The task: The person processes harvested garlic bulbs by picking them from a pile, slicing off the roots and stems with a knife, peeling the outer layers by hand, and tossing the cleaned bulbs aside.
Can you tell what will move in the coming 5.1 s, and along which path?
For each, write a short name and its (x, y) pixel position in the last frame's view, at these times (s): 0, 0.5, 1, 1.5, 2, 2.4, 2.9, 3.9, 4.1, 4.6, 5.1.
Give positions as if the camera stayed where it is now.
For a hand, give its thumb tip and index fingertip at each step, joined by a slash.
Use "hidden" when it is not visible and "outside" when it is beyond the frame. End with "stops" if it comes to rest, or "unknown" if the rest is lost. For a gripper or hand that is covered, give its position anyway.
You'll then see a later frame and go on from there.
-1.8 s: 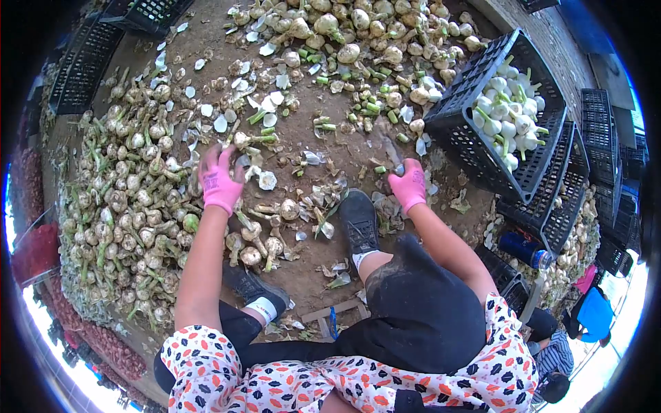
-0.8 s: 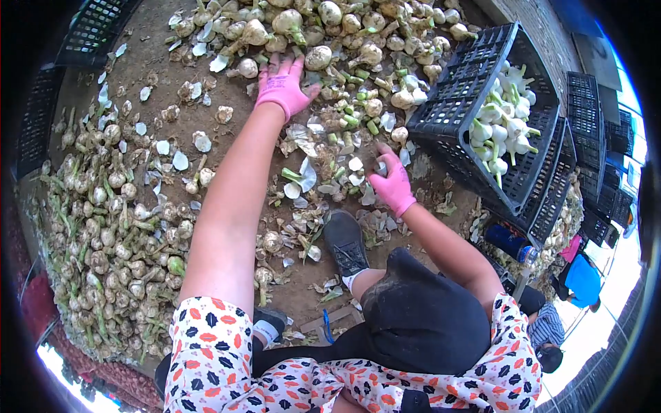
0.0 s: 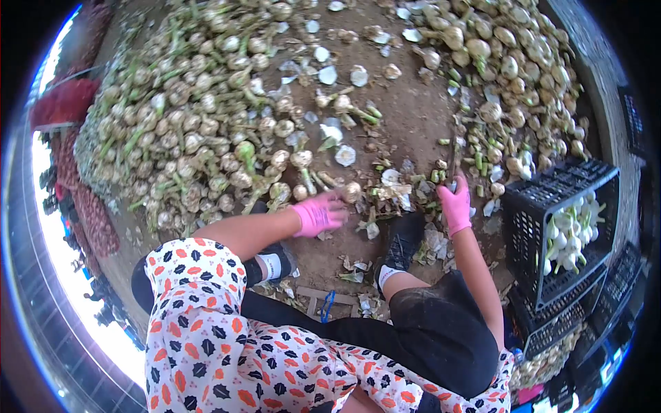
steel cleaver: (455, 165) (439, 183) (394, 186) (465, 136) (386, 197) (417, 201) (416, 203) (418, 201) (419, 205) (479, 222) (383, 204)
round dirty garlic bulb: (351, 192) (363, 173) hidden hidden hidden hidden hidden hidden hidden hidden hidden
left hand: (326, 227)/(338, 223) (262, 159)/(272, 136) (348, 170)/(364, 150) (408, 132)/(420, 112) (351, 237)/(365, 229) (326, 102)/(322, 93) (311, 108)/(313, 116) (279, 204)/(290, 195) (283, 163)/(285, 148) (409, 158)/(417, 135) (314, 276)/(332, 265)
right hand: (440, 187)/(449, 174) (420, 204)/(424, 193) (392, 210)/(395, 199) (458, 147)/(464, 142) (388, 227)/(387, 209) (406, 226)/(406, 218) (407, 227)/(410, 216) (409, 226)/(410, 214) (410, 226)/(410, 215) (466, 230)/(476, 224) (387, 240)/(386, 223)

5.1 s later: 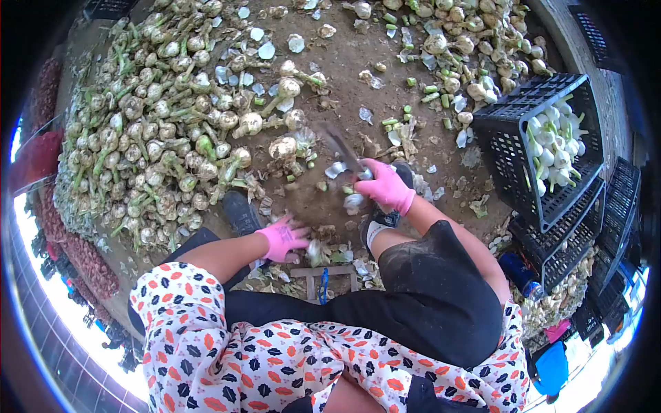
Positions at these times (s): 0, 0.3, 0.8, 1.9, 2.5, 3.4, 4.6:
steel cleaver: (346, 154) (391, 152) (396, 157) hidden (480, 189) hidden hidden
left hand: (299, 250)/(314, 235) (335, 190)/(346, 166) (287, 284)/(292, 264) (267, 301)/(267, 291) (214, 249)/(201, 224) (126, 154)/(116, 141) (141, 185)/(131, 183)
right hand: (360, 189)/(355, 174) (382, 176)/(379, 168) (385, 177)/(382, 170) (353, 245)/(351, 236) (464, 223)/(464, 209) (400, 188)/(400, 172) (378, 202)/(378, 196)

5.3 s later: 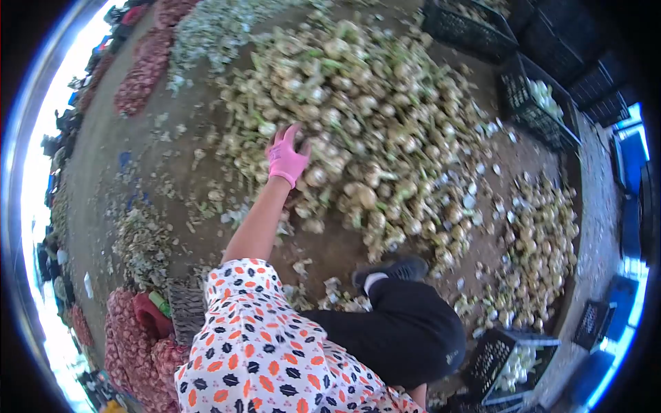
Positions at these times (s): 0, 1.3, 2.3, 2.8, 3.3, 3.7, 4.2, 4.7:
steel cleaver: hidden hidden (431, 322) (472, 288) (494, 280) (457, 289) (442, 290) (466, 294)
garlic bulb with green stem: hidden hidden (413, 190) (451, 264) (466, 277) (459, 269) (457, 278) (451, 277)
left hand: (313, 148)/(298, 126) (368, 149)/(358, 133) (414, 211)/(409, 182) (436, 273)/(447, 253) (462, 297)/(470, 275) (458, 271)/(461, 275) (459, 276)/(460, 283) (439, 283)/(452, 285)
right hand: (371, 252)/(370, 250) (410, 308)/(409, 305) (412, 334)/(414, 330) (456, 295)/(456, 289) (478, 289)/(475, 286) (459, 301)/(467, 299) (457, 302)/(466, 297) (457, 302)/(458, 305)

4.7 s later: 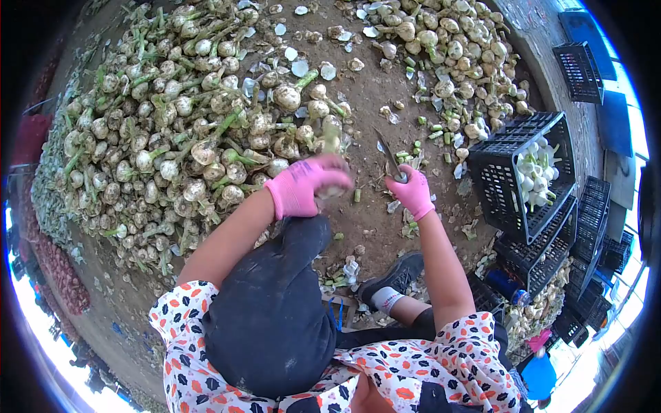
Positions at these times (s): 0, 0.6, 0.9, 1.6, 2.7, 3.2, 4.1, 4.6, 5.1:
steel cleaver: (390, 159) (386, 175) (379, 178) (408, 133) (320, 206) (425, 141) (393, 172) (372, 164) (363, 134)
garlic bulb with green stem: (330, 178) (392, 18) hidden hidden hidden hidden hidden hidden hidden
large garlic bulb with green stem: (286, 98) (289, 95) (291, 93) (347, 158) (330, 169) (325, 181) (380, 78) hidden hidden
garlic bulb with long stem: (203, 153) (203, 153) (203, 153) (203, 153) (203, 153) (203, 153) (203, 153) (234, 151) (325, 173)
left hand: (322, 199)/(341, 183) (316, 77)/(326, 39) (287, 113)/(306, 94) (357, 178)/(358, 147) (323, 152)/(343, 159) (336, 192)/(348, 168) (328, 127)/(335, 101) (241, 171)/(236, 143) (351, 160)/(314, 152)
right hand: (388, 178)/(396, 177) (376, 198)/(379, 194) (367, 202)/(371, 197) (379, 163)/(380, 161) (359, 212)/(361, 193) (426, 156)/(434, 155) (379, 199)/(383, 192) (355, 188)/(357, 179) (347, 163)/(332, 160)

